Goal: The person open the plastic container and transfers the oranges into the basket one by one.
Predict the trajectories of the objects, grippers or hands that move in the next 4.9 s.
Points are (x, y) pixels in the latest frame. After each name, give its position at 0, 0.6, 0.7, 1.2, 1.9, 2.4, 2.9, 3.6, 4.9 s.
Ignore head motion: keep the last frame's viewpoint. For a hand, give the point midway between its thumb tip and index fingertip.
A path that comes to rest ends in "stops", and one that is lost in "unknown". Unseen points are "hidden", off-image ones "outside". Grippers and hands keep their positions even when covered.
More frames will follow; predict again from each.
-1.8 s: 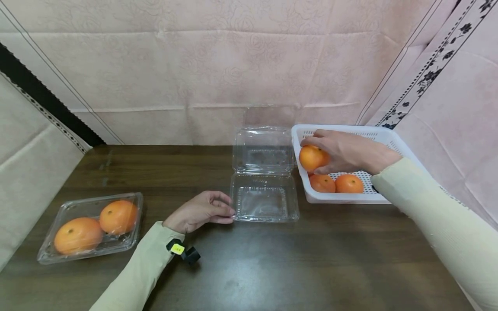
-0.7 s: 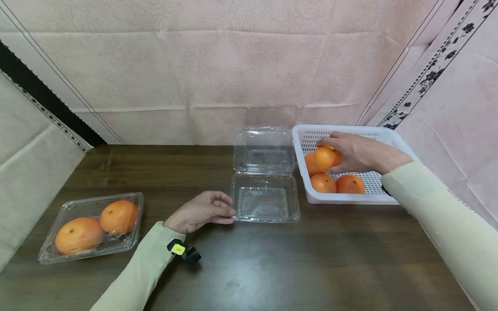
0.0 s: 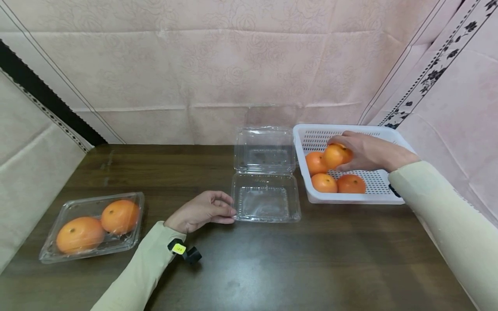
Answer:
clear plastic clamshell container: (265, 175) (265, 175) (265, 175) (265, 175) (265, 175) (265, 175) (265, 175) (265, 175) (251, 182)
left hand: (232, 209) (232, 209) (232, 209) (232, 209) (232, 209) (232, 209) (232, 209) (233, 210) (213, 209)
right hand: (330, 161) (336, 161) (338, 161) (337, 162) (334, 163) (333, 166) (333, 162) (307, 144) (276, 139)

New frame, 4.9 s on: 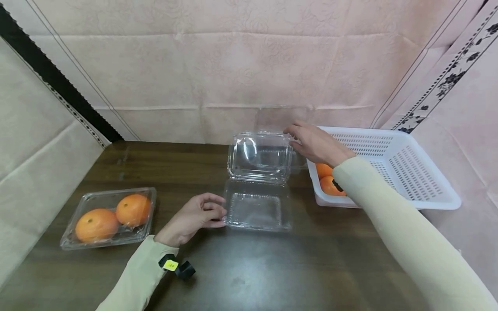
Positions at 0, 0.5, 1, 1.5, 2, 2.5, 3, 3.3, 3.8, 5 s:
clear plastic clamshell container: (259, 181) (245, 178) (233, 173) (226, 166) (222, 160) (222, 152) (223, 145) (224, 142) stops
left hand: (222, 207) (208, 203) (197, 196) (191, 188) (186, 179) (187, 170) (190, 162) (192, 160) (195, 155) (191, 155)
right hand: (285, 140) (272, 135) (261, 132) (251, 127) (246, 123) (244, 116) (246, 111) (249, 109) (250, 110) (251, 113)

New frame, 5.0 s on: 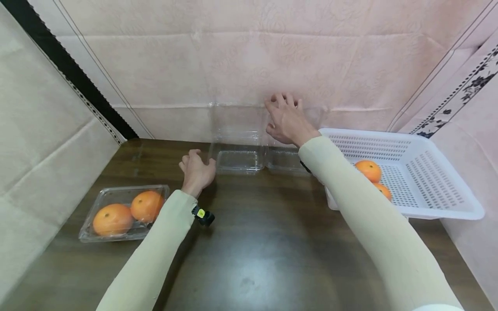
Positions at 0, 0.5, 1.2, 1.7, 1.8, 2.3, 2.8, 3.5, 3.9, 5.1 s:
clear plastic clamshell container: (126, 213) (126, 213) (126, 213) (126, 213) (126, 213) (126, 213) (129, 214) (140, 215) (156, 213) (212, 209)
orange: (147, 206) (147, 206) (147, 206) (147, 206) (147, 206) (147, 206) (148, 208) (160, 207) (175, 206) (228, 204)
left hand: (204, 155) (191, 162) (125, 190) (78, 206) (76, 208) (82, 211) (81, 212) (98, 215) (115, 212) (181, 216)
right hand: (264, 113) (252, 125) (212, 173) (180, 201) (174, 206) (161, 216) (160, 218) (173, 219) (188, 218) (243, 216)

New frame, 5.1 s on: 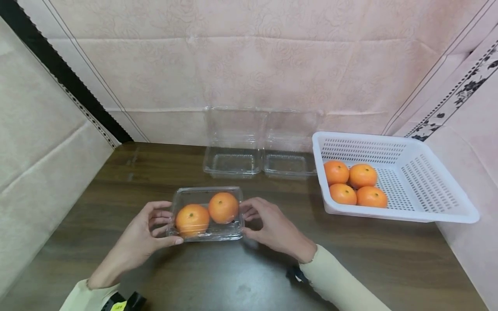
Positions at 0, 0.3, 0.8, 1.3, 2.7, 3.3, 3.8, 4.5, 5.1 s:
clear plastic clamshell container: (207, 213) (222, 213) (242, 209) (254, 206) (260, 200) stops
orange: (223, 207) (237, 207) (257, 205) (268, 201) (276, 197) stops
left hand: (175, 221) (191, 219) (212, 213) (224, 209) (230, 204) stops
right hand: (239, 220) (253, 220) (273, 218) (285, 214) (289, 207) stops

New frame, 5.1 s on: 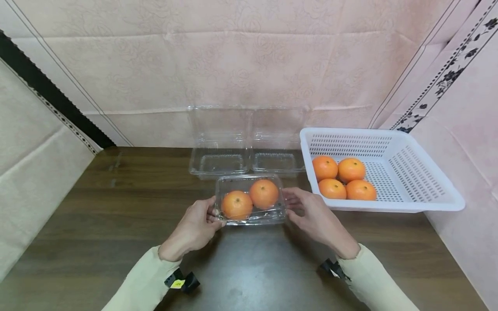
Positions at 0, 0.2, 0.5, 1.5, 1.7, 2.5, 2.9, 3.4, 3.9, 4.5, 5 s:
clear plastic clamshell container: (250, 200) (250, 200) (251, 200) (250, 197) (249, 194) (252, 183) (255, 177) stops
right hand: (281, 204) (281, 204) (281, 203) (280, 200) (281, 195) (282, 180) (275, 187) (270, 198) (265, 192) (258, 193) (258, 193)

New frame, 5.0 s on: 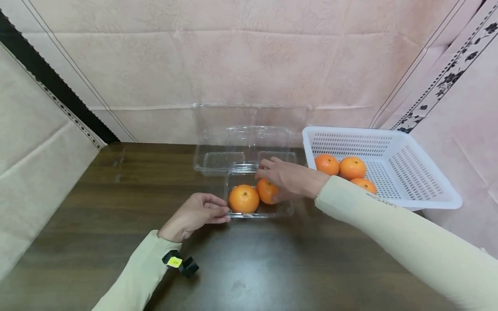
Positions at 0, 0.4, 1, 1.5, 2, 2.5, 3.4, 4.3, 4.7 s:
orange: (269, 190) (269, 190) (269, 191) (269, 191) (270, 193) (270, 190) (279, 185) (290, 179) (296, 177)
right hand: (261, 190) (263, 194) (263, 195) (263, 196) (264, 197) (265, 196) (274, 191) (286, 183) (291, 180)

